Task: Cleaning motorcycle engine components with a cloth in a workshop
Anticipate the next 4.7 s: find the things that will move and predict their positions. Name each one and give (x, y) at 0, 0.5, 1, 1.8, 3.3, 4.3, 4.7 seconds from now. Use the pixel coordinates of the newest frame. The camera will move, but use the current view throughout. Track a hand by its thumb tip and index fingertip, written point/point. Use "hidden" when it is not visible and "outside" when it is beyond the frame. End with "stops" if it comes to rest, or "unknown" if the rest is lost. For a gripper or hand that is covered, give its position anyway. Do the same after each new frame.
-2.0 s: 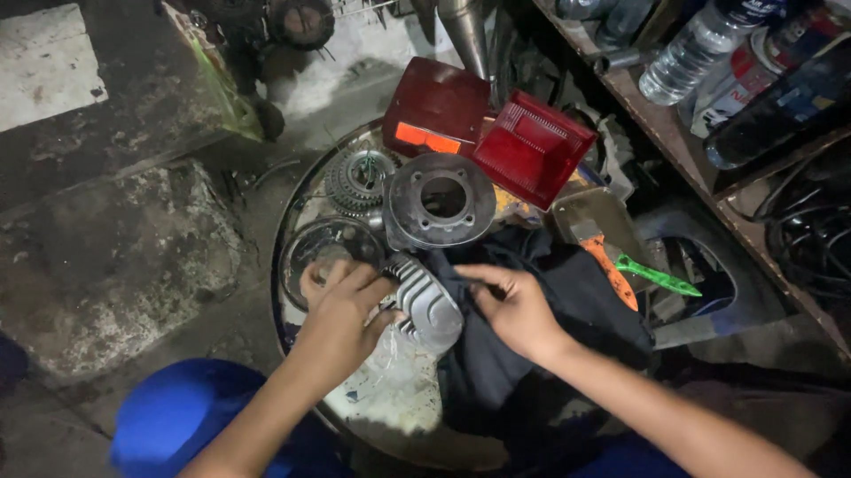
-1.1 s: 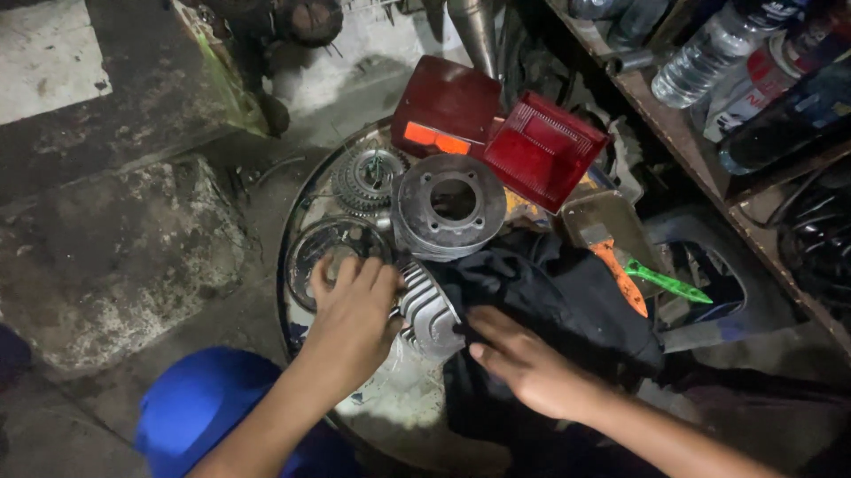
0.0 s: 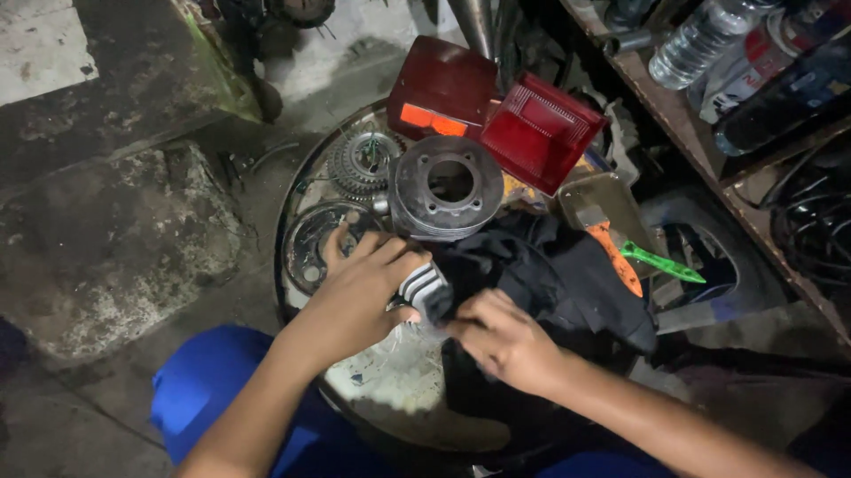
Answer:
silver finned cylinder head: (418, 289) (426, 299) (428, 297) (426, 296) (408, 294) (383, 287) (398, 290)
black cloth: (539, 305) (529, 306) (533, 309) (534, 300) (532, 291) (515, 291) (530, 290)
left hand: (414, 321)/(429, 262) (415, 319)/(419, 277) (414, 318)/(425, 272) (409, 320)/(430, 259) (396, 323)/(420, 255) (363, 320)/(394, 258) (377, 321)/(406, 255)
right hand: (460, 336)/(446, 328) (467, 301)/(460, 297) (476, 291)/(463, 284) (483, 355)/(469, 320) (474, 372)/(436, 310) (429, 417)/(392, 354) (439, 327)/(421, 266)

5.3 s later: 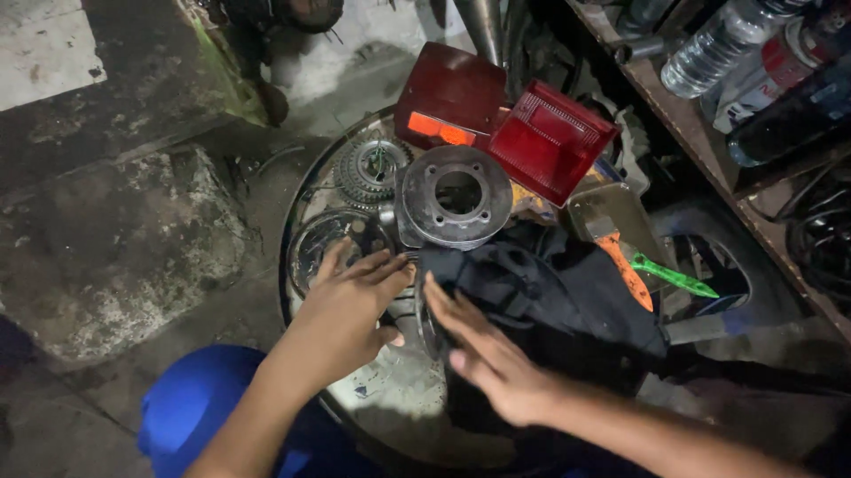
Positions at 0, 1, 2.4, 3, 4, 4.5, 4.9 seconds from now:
silver finned cylinder head: (411, 307) (440, 319) (443, 317) (444, 317) (448, 320) (446, 315) (450, 321)
black cloth: (540, 311) (561, 331) (549, 331) stops
left hand: (396, 344)/(412, 268) (432, 351)/(441, 276) (434, 349)/(445, 276) (431, 350)/(443, 278) (436, 352)/(444, 282) (433, 348)/(443, 274) (437, 346)/(440, 275)
right hand: (452, 352)/(423, 290) (477, 311)/(460, 273) (498, 298)/(468, 261) (484, 331)/(470, 286) (504, 314)/(460, 292) (491, 301)/(446, 279) (482, 276)/(439, 266)

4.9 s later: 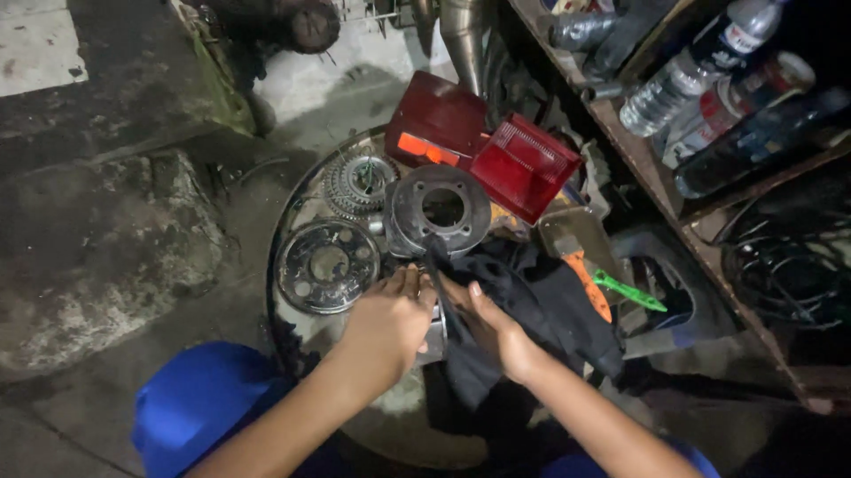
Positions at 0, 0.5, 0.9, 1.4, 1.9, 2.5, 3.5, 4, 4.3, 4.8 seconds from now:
silver finned cylinder head: (432, 323) (438, 333) (438, 330) (439, 326) (440, 322) (432, 322) (418, 303) stops
left hand: (419, 347)/(425, 279) (430, 303)/(424, 278) (434, 303)/(425, 278) (432, 306)/(428, 283) (429, 303)/(427, 285) (417, 348)/(426, 278) (419, 328)/(429, 295) (415, 326)/(428, 298) (428, 358)/(429, 286) (417, 338)/(416, 270)
right hand: (465, 278)/(425, 270) (472, 289)/(426, 282) (464, 271)/(412, 289) (476, 268)/(422, 286) (467, 282)/(429, 289) (451, 365)/(444, 291) (430, 387)/(441, 296) (484, 301)/(442, 288) (476, 296)/(438, 287) (475, 304)/(436, 297)

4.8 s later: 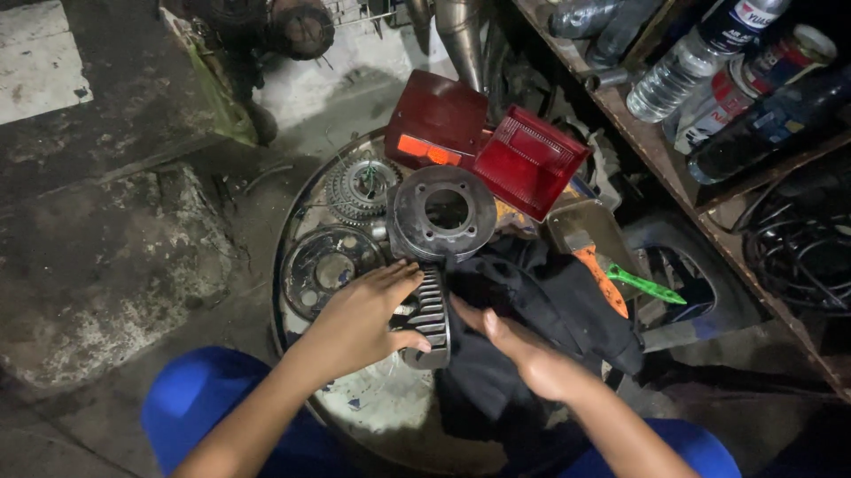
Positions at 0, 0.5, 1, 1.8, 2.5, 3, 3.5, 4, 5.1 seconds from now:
right hand: (483, 310)/(443, 304) (473, 308)/(439, 299) (454, 281)/(429, 281) (466, 300)/(438, 281) (476, 282)/(437, 283) (468, 302)/(439, 284) (476, 290)/(440, 287) (468, 307)/(438, 287) (465, 303)/(436, 286)

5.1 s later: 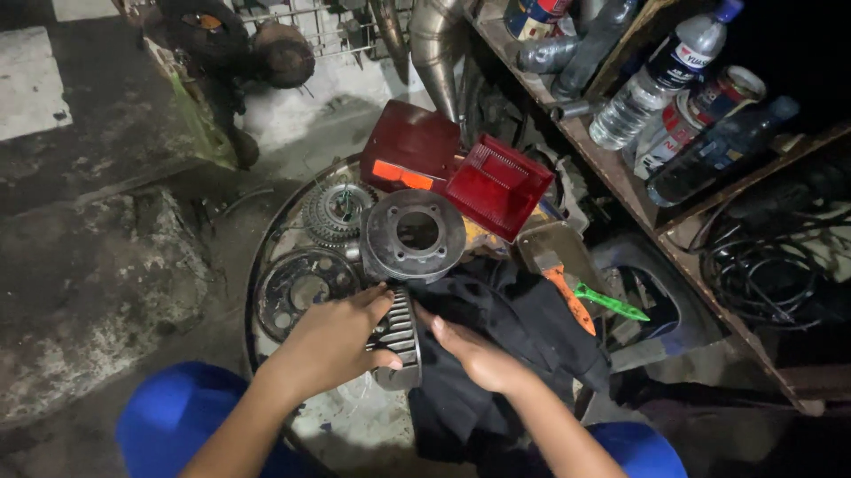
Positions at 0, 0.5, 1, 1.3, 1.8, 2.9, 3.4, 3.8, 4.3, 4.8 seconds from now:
left hand: (397, 367)/(391, 298) (396, 366)/(390, 301) (397, 366)/(394, 296) (398, 367)/(391, 300) (397, 366)/(392, 295) (403, 363)/(385, 310) (401, 364)/(386, 309) (398, 365)/(381, 315) (405, 363)/(392, 311) (399, 363)/(376, 318)
right hand: (434, 321)/(408, 305) (446, 332)/(416, 308) (431, 312)/(409, 300) (431, 315)/(408, 300) (439, 321)/(409, 307) (444, 313)/(401, 302) (454, 333)/(406, 318) (482, 375)/(420, 352) (443, 324)/(408, 306) (469, 378)/(424, 348)

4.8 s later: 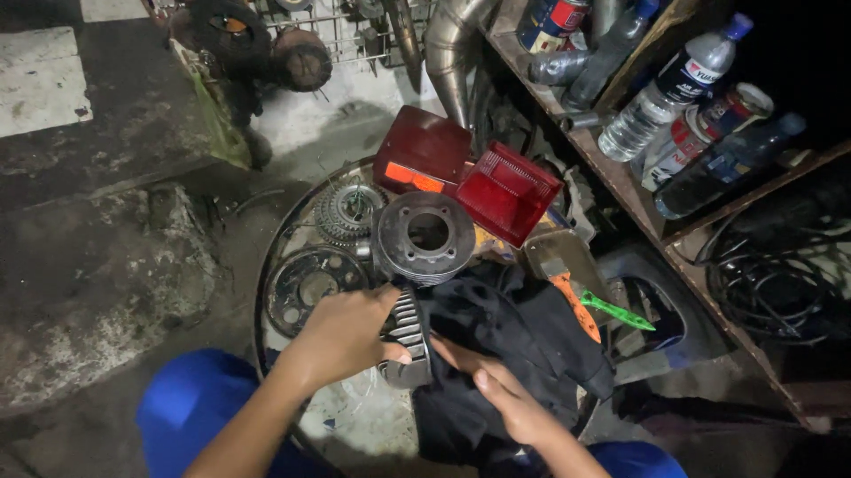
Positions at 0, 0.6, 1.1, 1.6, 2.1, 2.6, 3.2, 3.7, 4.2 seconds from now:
left hand: (405, 360)/(383, 315) (406, 359)/(395, 280) (405, 362)/(398, 251) (405, 362)/(397, 252) (404, 360)/(391, 254) (408, 356)/(404, 267) (415, 366)/(376, 279) (411, 367)/(395, 294) (412, 362)/(385, 311)
right hand: (476, 374)/(431, 345) (454, 339)/(424, 309) (465, 362)/(428, 334) (465, 356)/(425, 326) (462, 344)/(425, 314) (476, 359)/(430, 335) (462, 337)/(418, 315) (463, 339)/(423, 309) (492, 345)/(428, 328)

